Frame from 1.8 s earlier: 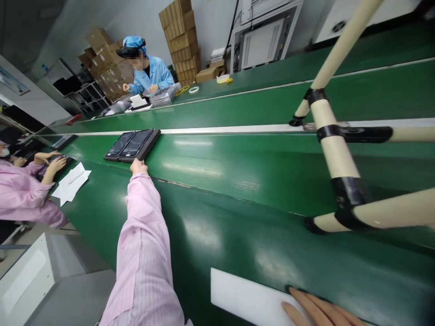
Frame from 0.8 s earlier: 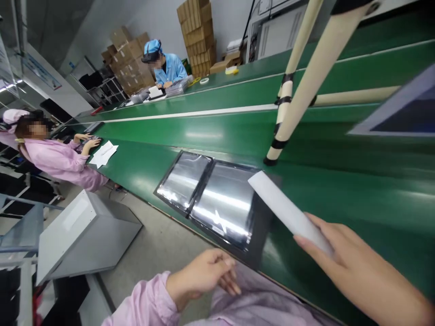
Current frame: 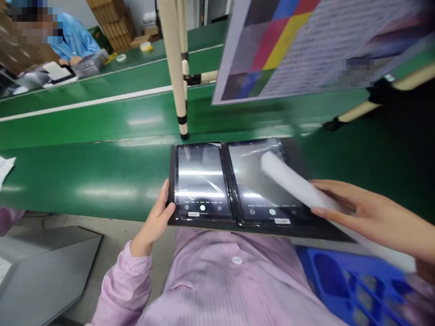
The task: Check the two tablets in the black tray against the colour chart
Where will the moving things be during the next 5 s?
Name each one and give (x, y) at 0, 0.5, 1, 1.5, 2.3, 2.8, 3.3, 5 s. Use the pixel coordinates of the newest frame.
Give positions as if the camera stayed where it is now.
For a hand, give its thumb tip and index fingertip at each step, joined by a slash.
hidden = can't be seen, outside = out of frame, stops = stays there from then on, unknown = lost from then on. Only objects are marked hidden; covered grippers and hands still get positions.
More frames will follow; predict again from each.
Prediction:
black tablet: (201, 181) (213, 176) stops
black tablet: (265, 182) (276, 181) stops
long white foam strip: (336, 216) (328, 168) (327, 167) (325, 161) outside outside outside outside
clear protective film: (201, 181) (213, 176) stops
clear protective film: (265, 182) (276, 181) stops
left hand: (171, 204)/(165, 181) (201, 230)/(209, 211) (207, 217)/(215, 209) (200, 216)/(212, 201) (264, 216)/(277, 208) (295, 224)/(304, 214) (290, 230)/(297, 219) (182, 179)/(182, 176)
right hand: (311, 203)/(308, 186) (283, 186)/(276, 171) (289, 184)/(279, 173) (287, 180)/(277, 170) (371, 210)/(370, 194) (393, 220)/(397, 206) (400, 220)/(400, 205) (326, 193)/(333, 173)

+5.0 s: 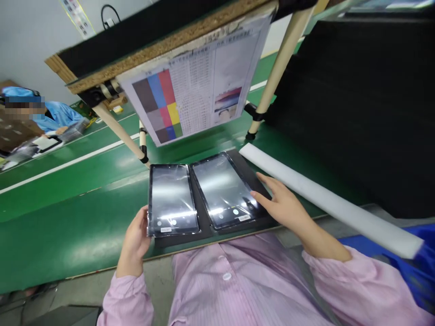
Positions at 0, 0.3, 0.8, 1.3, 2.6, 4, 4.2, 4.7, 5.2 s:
black tablet: (173, 199) (173, 201) (185, 166) (195, 167) (199, 201) (165, 212) stops
black tablet: (224, 190) (224, 190) (224, 190) (224, 190) (224, 190) (234, 186) (229, 183) (202, 161) (201, 161)
clear protective film: (173, 199) (174, 200) (185, 164) (195, 164) (197, 196) (175, 205) stops
clear protective film: (224, 190) (224, 190) hidden hidden hidden (234, 186) (229, 182) (202, 161) (201, 161)
left hand: (146, 209)/(151, 206) (152, 218)/(152, 205) (152, 217)/(147, 198) (205, 214)/(151, 195) (163, 219)/(155, 200) (223, 220)/(207, 201) (211, 216)/(190, 196) (208, 213)/(156, 192) (206, 208)/(157, 193)
right hand: (251, 190)/(255, 173) (222, 201)/(214, 184) (239, 173)/(220, 160) (234, 172)/(216, 160) (235, 181)/(227, 136) (247, 173)/(242, 166) (249, 180)/(251, 162) (242, 161)/(221, 167) (238, 162)/(216, 166)

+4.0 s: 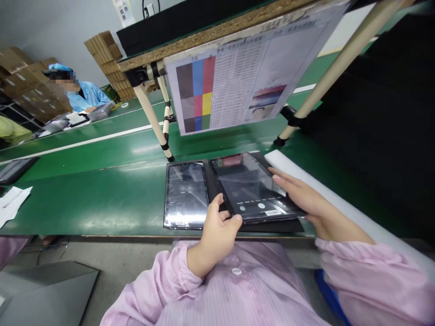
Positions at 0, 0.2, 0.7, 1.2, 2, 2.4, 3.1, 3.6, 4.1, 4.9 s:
black tablet: (253, 187) (250, 182) (231, 154) (228, 155) (225, 172) (247, 185) (252, 189) stops
clear protective film: (253, 187) (250, 182) (230, 155) (228, 155) (224, 172) (246, 185) (252, 189) stops
left hand: (239, 215)/(223, 196) (229, 207)/(207, 187) (226, 204)/(181, 174) (224, 200)/(180, 175) (181, 189)/(177, 173) (205, 194)/(199, 178) (211, 203)/(208, 187) (180, 197)/(182, 190) (189, 201)/(192, 194) (189, 230)/(184, 196)
right hand: (271, 176)/(266, 169) (275, 182)/(280, 166) (277, 159)/(248, 163) (269, 161)/(242, 162) (300, 175)/(268, 141) (308, 164)/(299, 128) (261, 179)/(247, 177) (267, 189)/(253, 181) (276, 191)/(261, 190) (261, 232)/(257, 194)

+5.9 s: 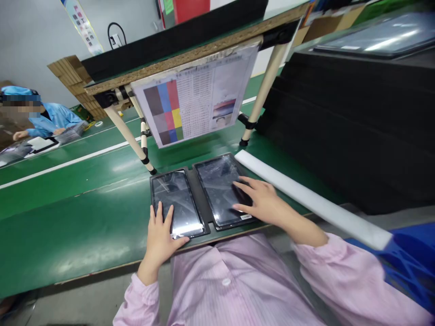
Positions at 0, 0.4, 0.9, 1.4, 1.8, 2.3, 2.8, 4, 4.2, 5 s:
clear protective film: (177, 205) (177, 205) (177, 205) (177, 205) (177, 205) (175, 200) (159, 199) (180, 200) stops
left hand: (182, 236)/(171, 207) (186, 240)/(173, 208) (186, 241)/(175, 208) (187, 239)/(175, 207) (189, 238)/(174, 208) (187, 229)/(174, 208) (154, 232)/(160, 231) (204, 204)/(192, 185) (191, 177)/(184, 164) (217, 231)/(209, 210)
right hand: (231, 205)/(230, 185) (206, 193)/(199, 183) (209, 192)/(201, 182) (208, 195)/(201, 183) (209, 195)/(201, 183) (208, 196)/(202, 184) (208, 195)/(203, 185) (210, 195)/(206, 184) (210, 194)/(206, 185) (225, 189)/(222, 181)

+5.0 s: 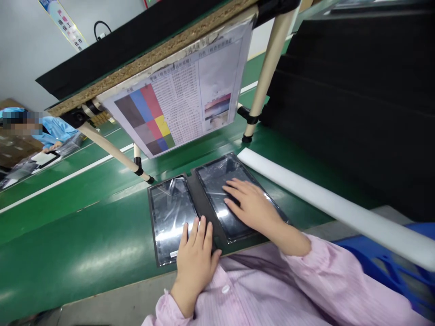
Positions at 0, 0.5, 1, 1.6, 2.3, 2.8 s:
clear protective film: (234, 197) (234, 197) (236, 199) (219, 198) (213, 196) (239, 195)
right hand: (227, 197)/(223, 187) (239, 160)/(232, 155) (231, 155)/(223, 157) (208, 161)/(204, 160) (217, 155)/(212, 160) (239, 172)/(232, 161)

